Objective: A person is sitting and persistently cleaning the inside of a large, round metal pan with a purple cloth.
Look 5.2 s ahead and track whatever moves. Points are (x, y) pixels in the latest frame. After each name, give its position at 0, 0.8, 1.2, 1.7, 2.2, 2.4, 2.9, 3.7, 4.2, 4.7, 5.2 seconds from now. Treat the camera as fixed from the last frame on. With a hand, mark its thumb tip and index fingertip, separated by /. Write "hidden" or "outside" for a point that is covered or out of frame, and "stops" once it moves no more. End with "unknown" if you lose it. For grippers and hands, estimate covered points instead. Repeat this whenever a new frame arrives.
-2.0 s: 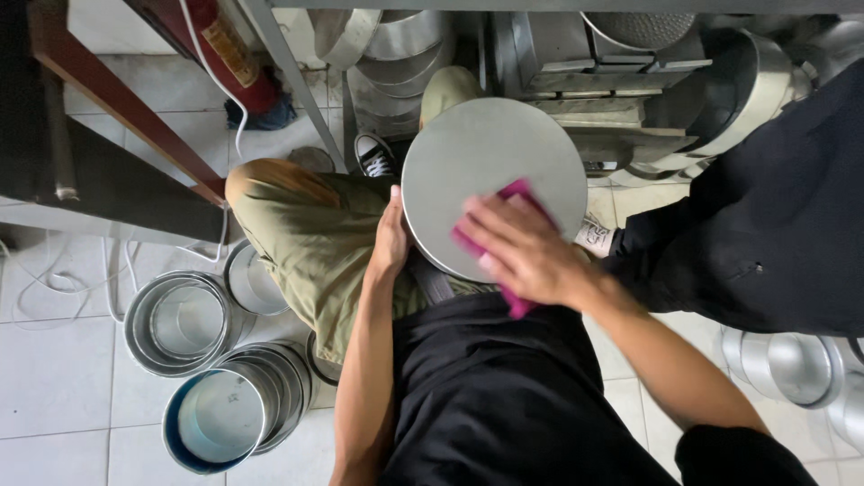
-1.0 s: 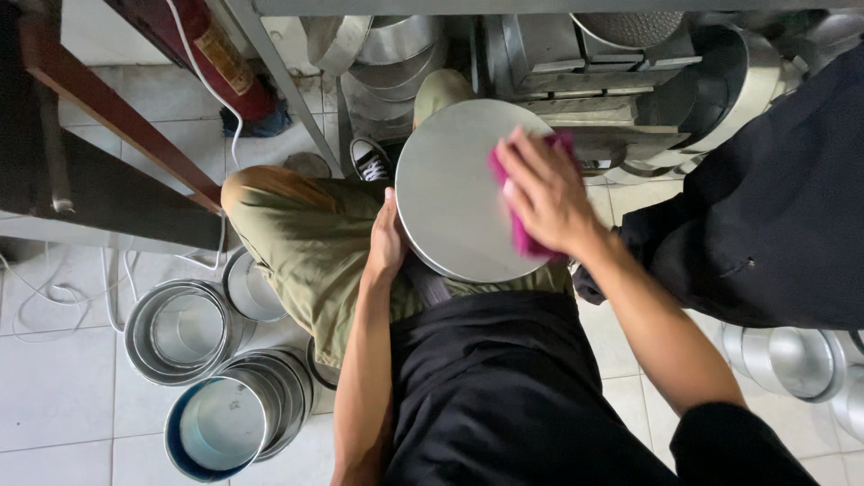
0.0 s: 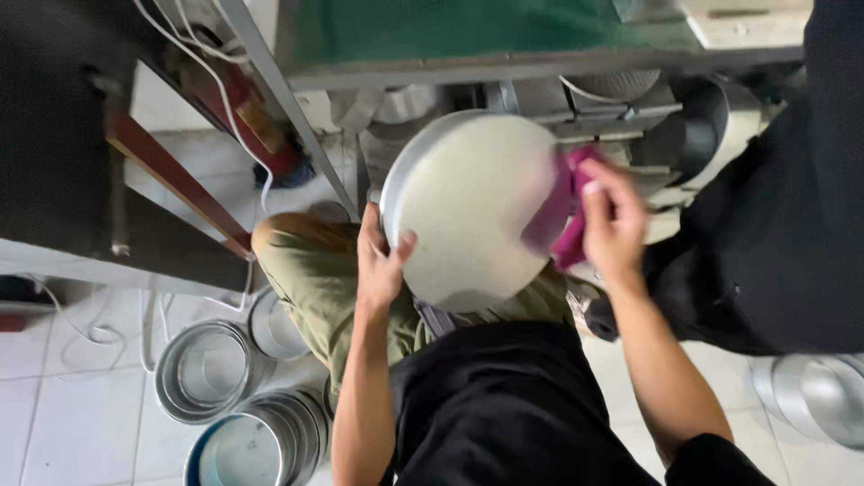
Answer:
round silver metal pan: (475, 211) (419, 225) (418, 240) (410, 241) (420, 230) (408, 240) (438, 256) (411, 247) (429, 255) (417, 258) (411, 259)
purple cloth: (575, 209) (416, 223) (462, 207) (435, 212) (409, 237) (426, 225) (451, 278) (442, 230) (495, 224) (405, 265) (423, 242)
left hand: (416, 245)/(400, 227) (415, 297)/(382, 249) (408, 315)/(378, 268) (405, 310)/(377, 264) (408, 299)/(379, 266) (397, 306)/(371, 270) (351, 291)/(370, 250) (374, 235)/(363, 270) (383, 248)/(378, 286) (363, 242)/(387, 272) (356, 254)/(391, 271)
right hand: (593, 191)/(586, 174) (402, 236)/(375, 201) (458, 191)/(430, 169) (439, 199)/(414, 172) (378, 255)/(356, 215) (421, 208)/(396, 188) (412, 230)/(434, 236) (447, 212)/(426, 177) (484, 212)/(453, 187) (396, 261)/(373, 215) (423, 231)/(405, 191)

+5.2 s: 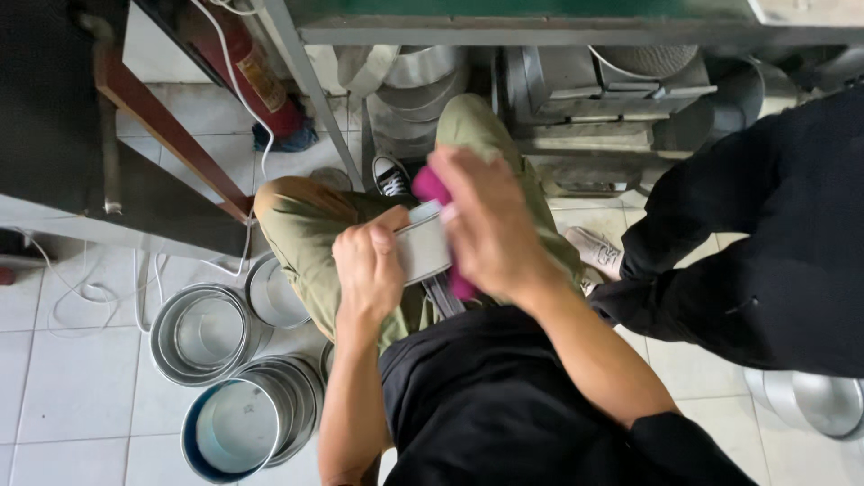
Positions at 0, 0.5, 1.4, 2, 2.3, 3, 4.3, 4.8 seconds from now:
round silver metal pan: (432, 243) (425, 229) (447, 256) (427, 257) (401, 244) (439, 245) (423, 250) (421, 239)
purple cloth: (450, 227) (498, 192) (478, 258) (445, 247) (416, 247) (524, 222) (438, 245) (497, 216)
left hand: (375, 235)/(408, 253) (385, 228)/(374, 256) (390, 235)/(391, 257) (396, 238)/(416, 251) (357, 229)/(366, 255) (376, 226)/(362, 278) (397, 227)/(377, 261) (332, 220)/(375, 245)
right hand: (450, 214)/(433, 169) (494, 177)/(466, 155) (454, 218)/(461, 228) (444, 232)/(424, 186) (406, 255)/(391, 205) (514, 180)/(495, 192) (441, 235)/(423, 181) (503, 208)/(481, 165)

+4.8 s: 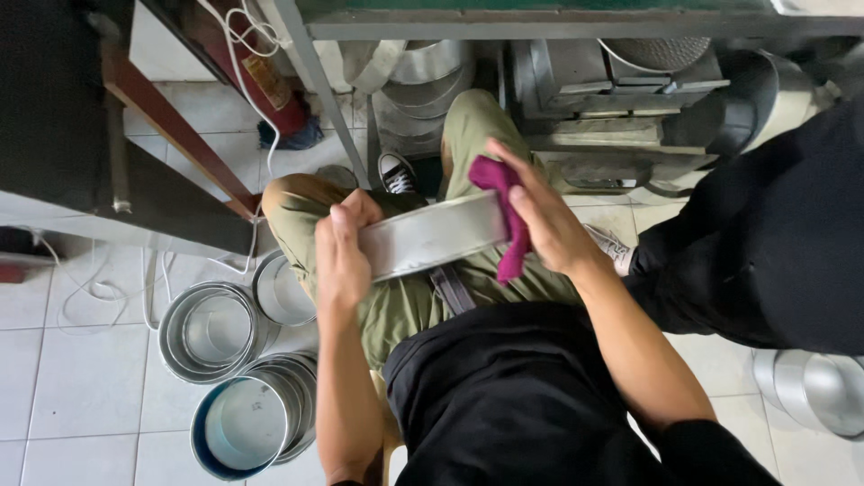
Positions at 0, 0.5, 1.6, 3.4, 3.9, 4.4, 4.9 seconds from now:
round silver metal pan: (428, 235) (454, 241) (439, 242) (410, 260) (429, 244) (439, 235) (436, 227)
purple cloth: (505, 211) (421, 256) (429, 250) (484, 245) (469, 221) (457, 219) (485, 206)
left hand: (338, 217)/(380, 242) (350, 216)/(387, 203) (360, 198)/(379, 207) unknown
right hand: (512, 203)/(488, 159) (397, 272)/(377, 222) (425, 250)/(404, 193) (466, 218)/(475, 223) (460, 205)/(450, 190) (460, 207)/(444, 168) (492, 197)/(470, 156)

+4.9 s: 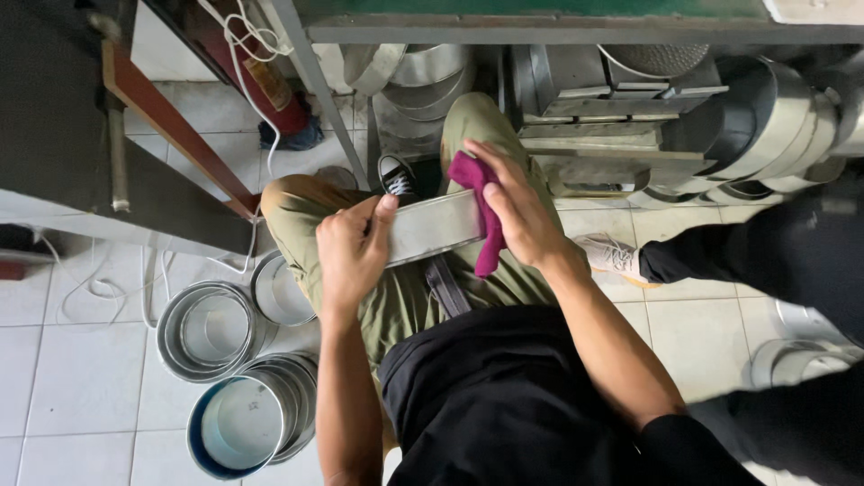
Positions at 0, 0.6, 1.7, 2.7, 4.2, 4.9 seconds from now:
round silver metal pan: (432, 227) (444, 235) (436, 242) (459, 229) (438, 234) (437, 232)
purple cloth: (481, 207) (512, 207) (446, 230) (422, 250) (504, 204) (505, 201)
left hand: (391, 207)/(380, 247) (414, 224)/(407, 273) (373, 229)/(389, 226) (371, 212)/(392, 229) (370, 217)/(383, 201) (361, 242)/(403, 221)
right hand: (488, 198)/(467, 157) (513, 201)/(487, 166) (447, 231)/(423, 184) (415, 259)/(395, 197) (503, 198)/(478, 168) (500, 188)/(474, 171)

